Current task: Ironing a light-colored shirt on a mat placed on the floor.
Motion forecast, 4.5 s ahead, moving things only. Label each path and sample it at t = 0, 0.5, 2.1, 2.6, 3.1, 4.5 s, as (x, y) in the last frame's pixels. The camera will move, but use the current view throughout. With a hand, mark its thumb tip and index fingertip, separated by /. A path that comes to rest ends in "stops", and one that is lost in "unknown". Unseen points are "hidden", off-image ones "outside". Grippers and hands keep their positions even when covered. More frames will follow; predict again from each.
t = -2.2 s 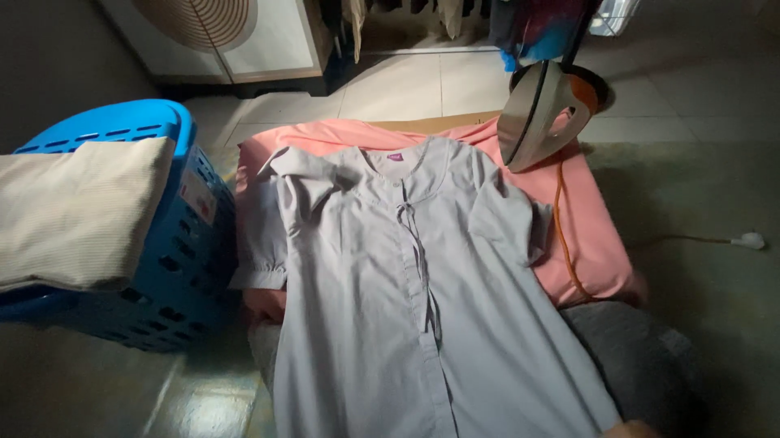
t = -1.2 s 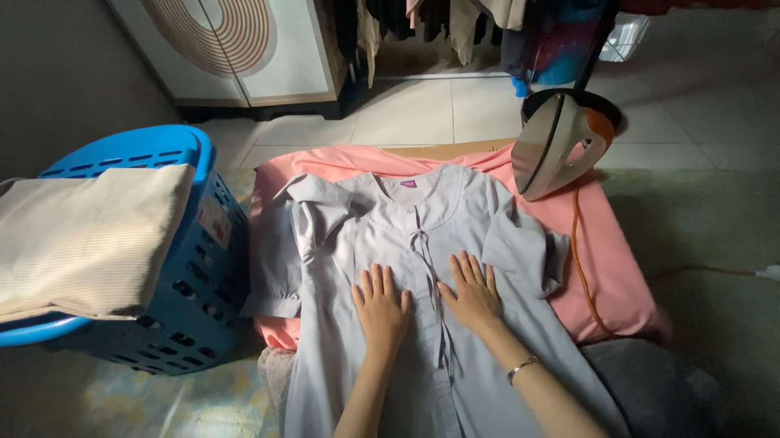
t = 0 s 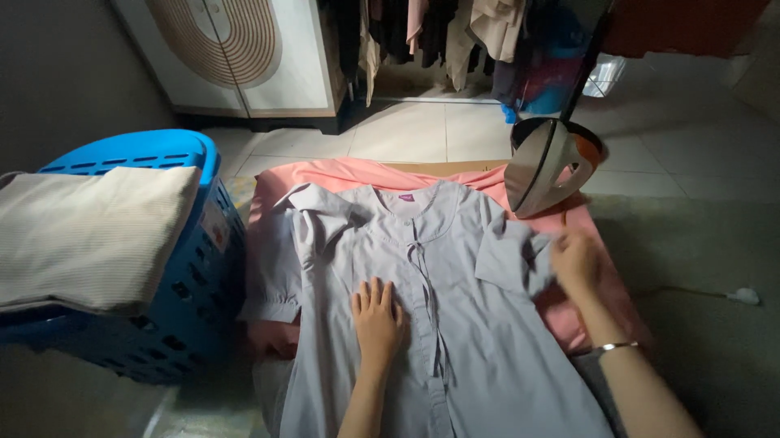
light grey long-sleeved shirt: (427, 319) (432, 323) (414, 307) (406, 317) (406, 313) (369, 265)
pink ironing mat cloth: (561, 231) (561, 231) (561, 231) (561, 231) (561, 231) (465, 202)
left hand: (395, 304)/(386, 282) (398, 305)/(391, 283) (468, 235)/(453, 235) (437, 226)/(430, 224) (384, 207)/(377, 215) (411, 254)/(406, 261)
right hand: (559, 239)/(561, 240) (676, 183)/(701, 170) (488, 403)/(491, 400) (496, 327)/(506, 287) (501, 280)/(500, 272) (456, 166)/(453, 153)

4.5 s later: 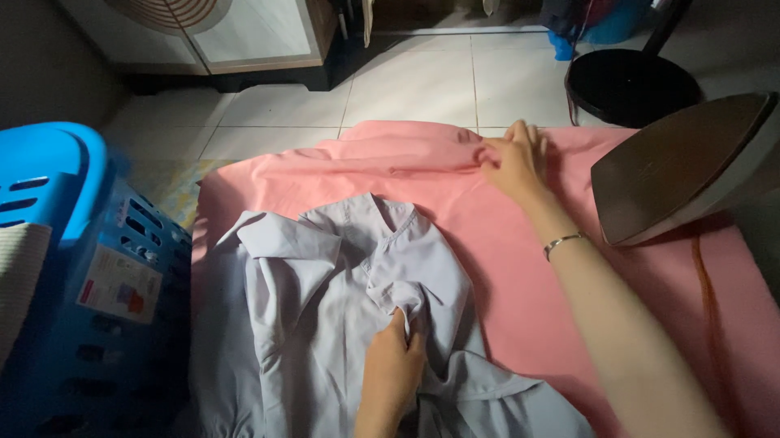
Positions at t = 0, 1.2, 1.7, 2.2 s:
light grey long-sleeved shirt: (353, 341) (333, 370) (374, 411) outside
pink ironing mat cloth: (512, 268) (513, 301) stops
left hand: (417, 323)/(409, 327) (394, 308)/(403, 311) (369, 295)/(386, 305) (118, 275)/(172, 291)
right hand: (486, 163)/(481, 143) (399, 375)/(403, 309) (486, 431)/(513, 398) unknown

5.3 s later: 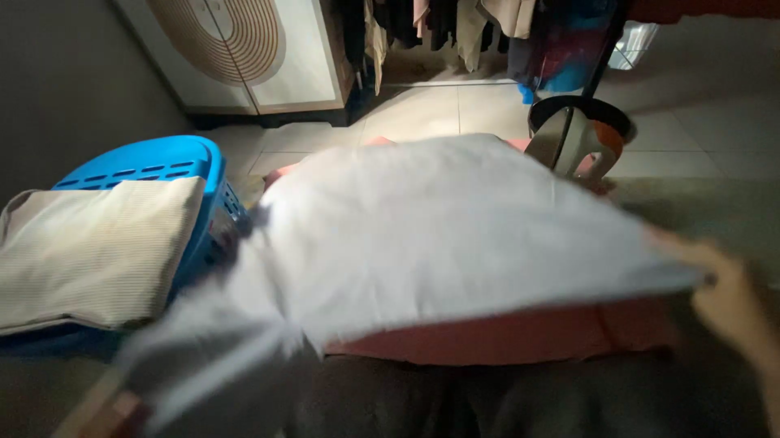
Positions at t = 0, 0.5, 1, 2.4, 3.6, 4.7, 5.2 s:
light grey long-sleeved shirt: (414, 237) (427, 322) (426, 308) (443, 318) (450, 308) (453, 297) (442, 287)
right hand: (695, 284)/(666, 247) (701, 400)/(669, 368) (673, 297)/(664, 291) (675, 330)/(698, 334) (639, 217)/(646, 219) (640, 288)/(637, 280) (586, 298)/(583, 277)

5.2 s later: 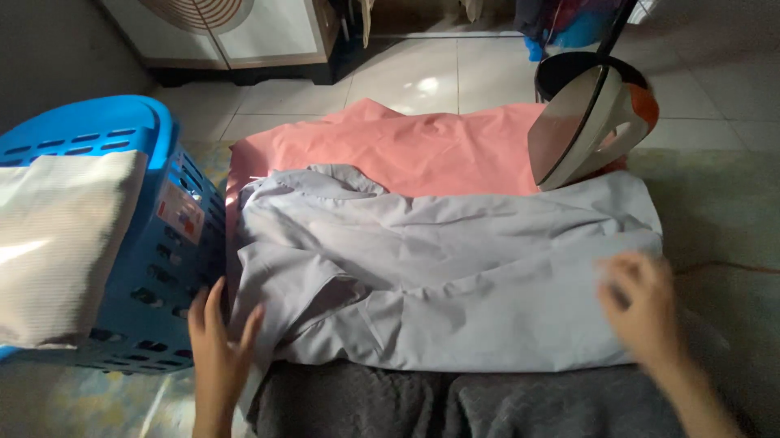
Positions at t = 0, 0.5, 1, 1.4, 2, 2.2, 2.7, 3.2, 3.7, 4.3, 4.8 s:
light grey long-sleeved shirt: (439, 274) (440, 270) (441, 265) (439, 284) (451, 267) (446, 266) (449, 277) (444, 276) (451, 280) (433, 296) (422, 283)
right hand: (600, 289)/(598, 266) (518, 385)/(511, 372) (421, 337)/(433, 304) (490, 179)/(485, 162) (620, 234)/(647, 227) (609, 279)/(617, 267) (644, 217)/(652, 201) (614, 208)/(634, 188) (675, 176)/(674, 168) (436, 190)/(427, 169) (390, 165)/(372, 153)

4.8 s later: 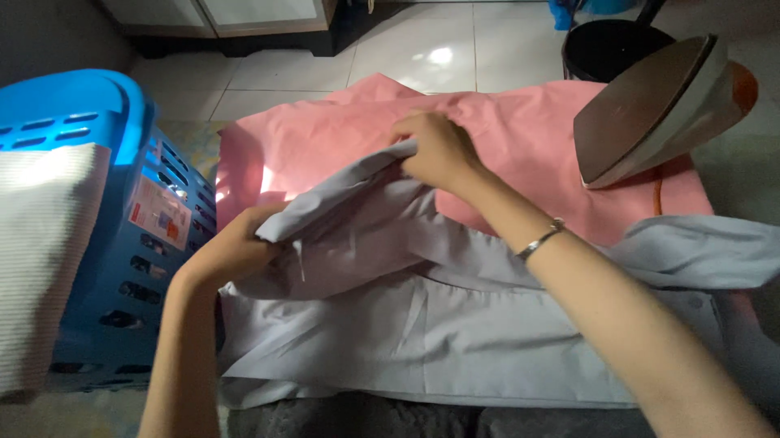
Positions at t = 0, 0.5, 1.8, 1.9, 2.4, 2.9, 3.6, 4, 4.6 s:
light grey long-sleeved shirt: (445, 304) (449, 304) (472, 315) (461, 309) (447, 280) (425, 235) (438, 232) (439, 236) (436, 262)
left hand: (277, 251)/(301, 217) (253, 145)/(263, 122) (333, 237)/(326, 244) (314, 219)/(315, 229) (250, 179)/(254, 185) (229, 145)/(211, 151) (358, 345)/(364, 285) (308, 343)/(329, 295) (275, 394)/(306, 315)
right hand: (412, 163)/(389, 147) (409, 223)/(382, 193) (594, 285)/(587, 248) (601, 285)/(596, 263) (552, 145)/(553, 146) (539, 104)/(539, 101) (628, 315)/(635, 304) (621, 305)/(632, 283) (715, 352)/(770, 312)

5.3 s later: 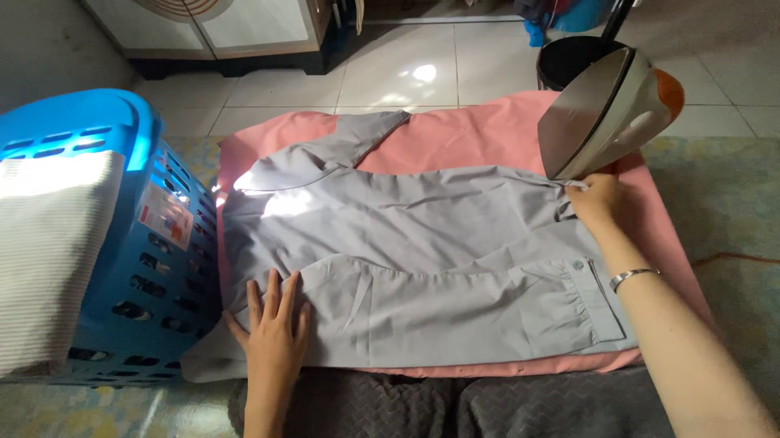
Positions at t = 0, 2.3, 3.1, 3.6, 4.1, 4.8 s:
light grey long-sleeved shirt: (408, 262) (392, 272) (397, 271) (411, 269) stops
white and orange iron: (607, 116) hidden hidden hidden (637, 430) (497, 300)
left hand: (306, 309)/(293, 274) (568, 190)/(580, 147) (583, 223)/(570, 211) (626, 211)/(599, 172) (424, 267)/(404, 230) (408, 266)/(390, 234)

